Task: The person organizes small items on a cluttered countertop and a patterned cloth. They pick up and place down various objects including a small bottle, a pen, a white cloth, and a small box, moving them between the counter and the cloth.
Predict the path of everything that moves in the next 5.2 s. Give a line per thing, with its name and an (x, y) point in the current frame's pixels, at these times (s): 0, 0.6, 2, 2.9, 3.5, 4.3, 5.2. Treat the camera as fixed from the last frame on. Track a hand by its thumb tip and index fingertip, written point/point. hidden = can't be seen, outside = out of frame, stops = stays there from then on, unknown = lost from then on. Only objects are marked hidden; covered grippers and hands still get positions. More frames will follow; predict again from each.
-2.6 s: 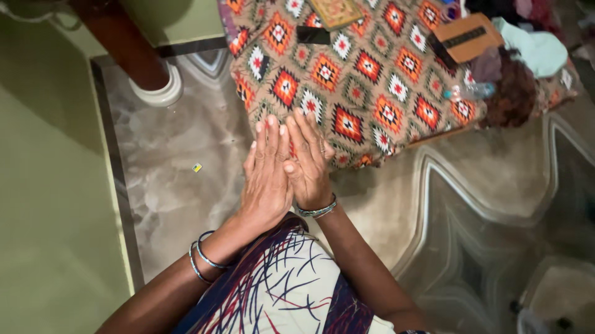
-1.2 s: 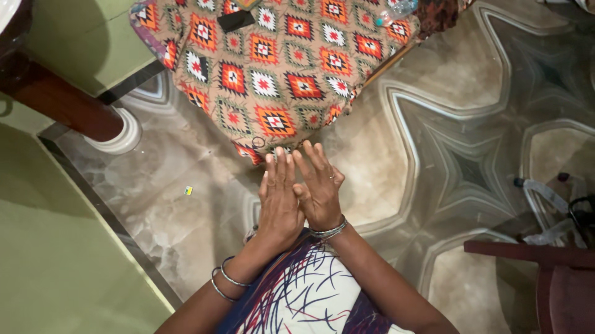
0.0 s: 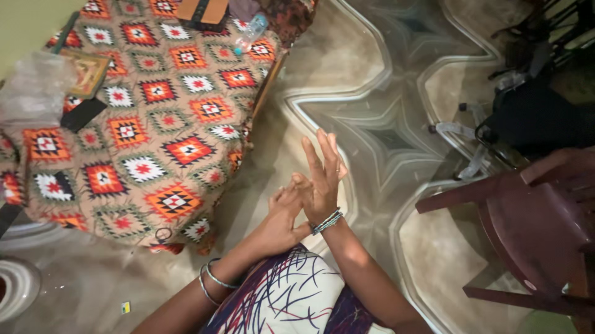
left hand: (310, 228)/(312, 188) (341, 175)/(337, 144) (356, 4)/outside outside outside outside outside
right hand: (296, 176)/(307, 141) (339, 137)/(351, 112) outside outside outside outside outside

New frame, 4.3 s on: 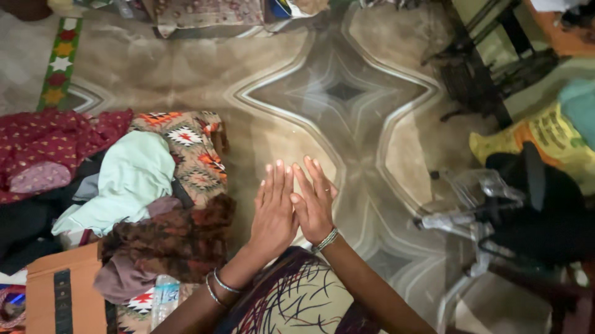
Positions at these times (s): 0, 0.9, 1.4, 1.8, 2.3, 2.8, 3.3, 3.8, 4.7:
left hand: (298, 207)/(287, 169) (268, 149)/(264, 116) (264, 93)/(257, 64) (258, 33)/(249, 8) outside outside outside outside outside
right hand: (294, 196)/(298, 168) (266, 136)/(271, 117) (261, 80)/(265, 66) (254, 20)/(255, 7) outside outside outside outside outside

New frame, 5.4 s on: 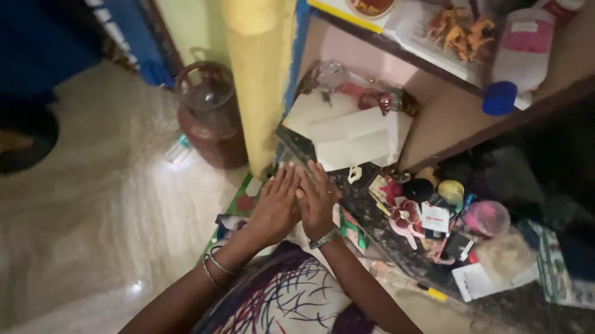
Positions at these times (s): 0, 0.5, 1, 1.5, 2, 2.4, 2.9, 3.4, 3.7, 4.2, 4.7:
creased white paper sheet: (351, 139) (351, 139) (351, 139) (351, 139) (351, 139) (356, 138) (366, 114) (328, 169) (279, 151) (247, 191) (218, 213)
left hand: (303, 208)/(296, 169) (255, 154)/(265, 117) (259, 165)/(276, 137) (282, 155)/(301, 127) (296, 150)/(310, 126) (297, 159)/(315, 136) (310, 136)/(313, 119) (299, 158)/(305, 162) (270, 145)/(273, 161) (234, 189)/(240, 191) (216, 199)/(224, 195)
right hand: (301, 190)/(302, 169) (258, 129)/(266, 114) (266, 140)/(274, 129) (306, 141)/(318, 129) (347, 134)/(376, 120) (373, 138)/(408, 120) (392, 125)/(400, 123) (338, 185)/(348, 184) (248, 162)/(269, 150) (206, 201)/(230, 187) (206, 213)/(214, 214)

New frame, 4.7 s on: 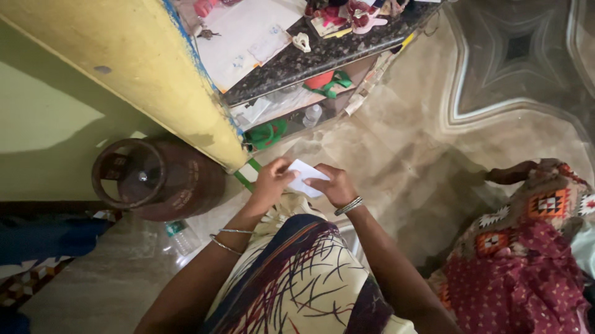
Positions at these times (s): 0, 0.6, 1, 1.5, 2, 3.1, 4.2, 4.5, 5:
creased white paper sheet: (305, 177) (314, 163) (377, 136) outside outside stops
tangled metal trinket bunch: (188, 38) (188, 38) (188, 38) (188, 38) (188, 38) (192, 38) (287, 58) (298, 86) (318, 87)
left hand: (295, 172)/(291, 166) (299, 156)/(300, 153) (324, 141)/(321, 131) (309, 119)/(307, 111) (297, 123)/(295, 118) (266, 124)/(248, 106) (264, 88)/(274, 88) (276, 84)/(293, 87) (309, 87)/(311, 88)
right hand: (308, 183)/(310, 177) (329, 165)/(329, 164) (387, 148)/(386, 147) outside (377, 88)/(378, 86) (193, 49)/(178, 32) (296, 62)/(291, 52) (306, 91)/(299, 79) (326, 91)/(320, 86)

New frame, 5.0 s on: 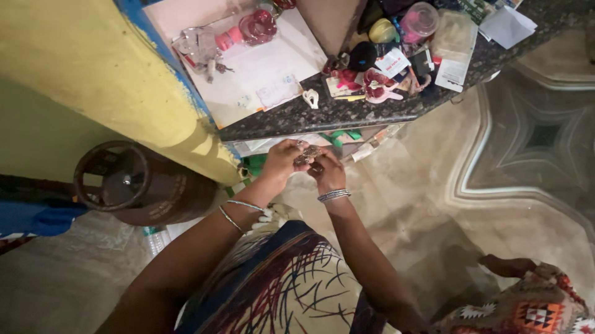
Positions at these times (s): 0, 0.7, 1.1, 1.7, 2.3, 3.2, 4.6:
tangled metal trinket bunch: (307, 156) (392, 134) (418, 88) (408, 86) (412, 89) stops
narrow silver pill strip: hidden hidden hidden hidden hidden (203, 70) (331, 114)
left hand: (302, 148)/(305, 149) (329, 171)/(335, 153) (309, 165)/(311, 148) (289, 170)/(290, 155) (258, 173)/(254, 155) (242, 179)/(228, 153) (308, 164)/(300, 132)
right hand: (319, 156)/(315, 149) (405, 123)/(399, 121) (421, 86)/(419, 85) (403, 101)/(406, 85) (252, 116)/(244, 100) (215, 85)/(207, 75) (333, 128)/(338, 124)

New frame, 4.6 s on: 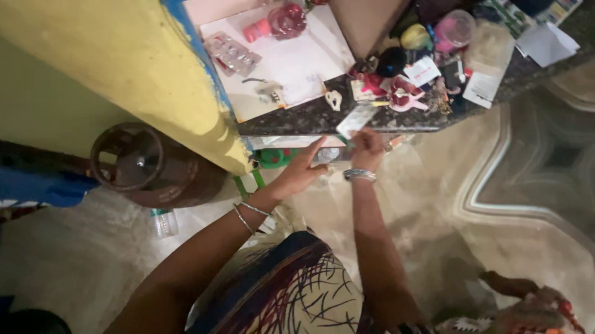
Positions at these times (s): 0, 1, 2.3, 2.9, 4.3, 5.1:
narrow silver pill strip: (356, 120) (451, 69) stops
large silver and blue blister pack: (233, 54) (233, 54) (303, 61) (423, 97) (443, 60) (443, 60)
red and white medicine pack: hidden hidden (224, 57) (224, 57) (219, 55) (291, 161)
left hand: (327, 169)/(323, 136) (317, 174)/(311, 141) (289, 132)/(278, 109) (346, 160)/(347, 139) (254, 147)/(235, 122) (267, 180)/(265, 166)
right hand: (355, 134)/(361, 131) (405, 111)/(407, 108) (318, 80)/(317, 77) (433, 122)/(431, 119) (226, 69)/(231, 47) (290, 173)/(292, 166)

